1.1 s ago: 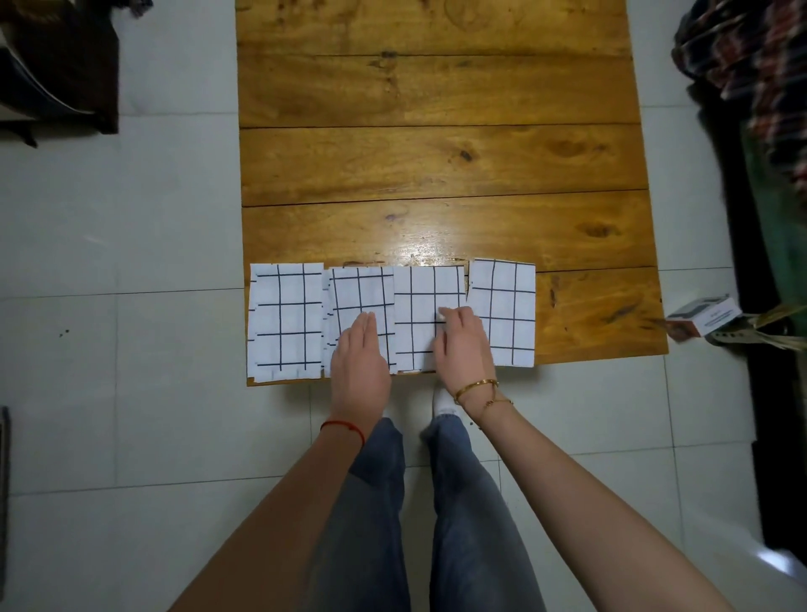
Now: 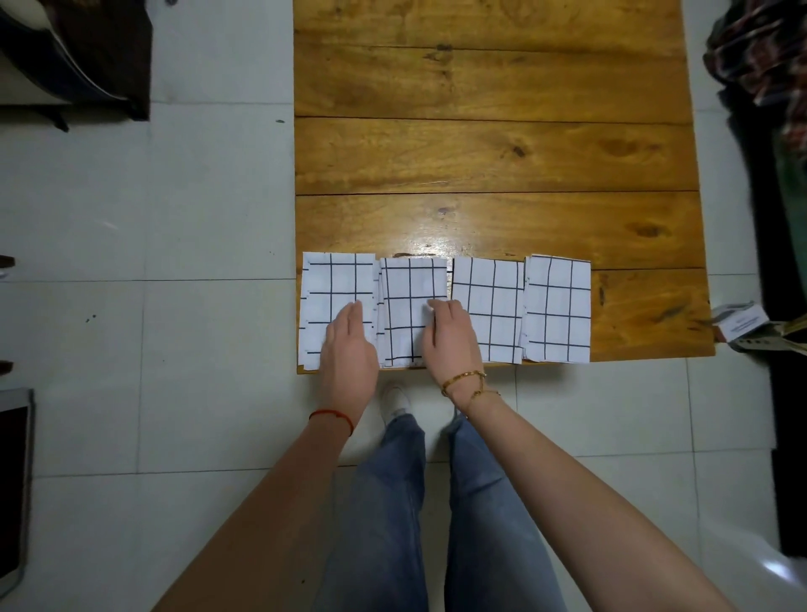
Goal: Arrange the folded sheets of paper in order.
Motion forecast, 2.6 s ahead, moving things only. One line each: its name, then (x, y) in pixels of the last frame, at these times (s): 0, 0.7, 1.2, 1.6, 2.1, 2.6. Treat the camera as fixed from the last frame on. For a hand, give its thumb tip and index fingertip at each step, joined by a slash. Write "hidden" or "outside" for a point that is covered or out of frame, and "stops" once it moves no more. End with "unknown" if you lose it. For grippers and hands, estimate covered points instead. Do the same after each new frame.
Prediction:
left hand: (355, 342)/(351, 303) (310, 351)/(303, 314) (332, 346)/(327, 307) (316, 350)/(309, 318) (426, 345)/(430, 304) (446, 347)/(443, 310)
right hand: (435, 323)/(430, 307) (375, 325)/(374, 314) (450, 317)/(448, 301) (442, 322)/(443, 302) (519, 322)/(516, 305) (517, 323)/(515, 303)

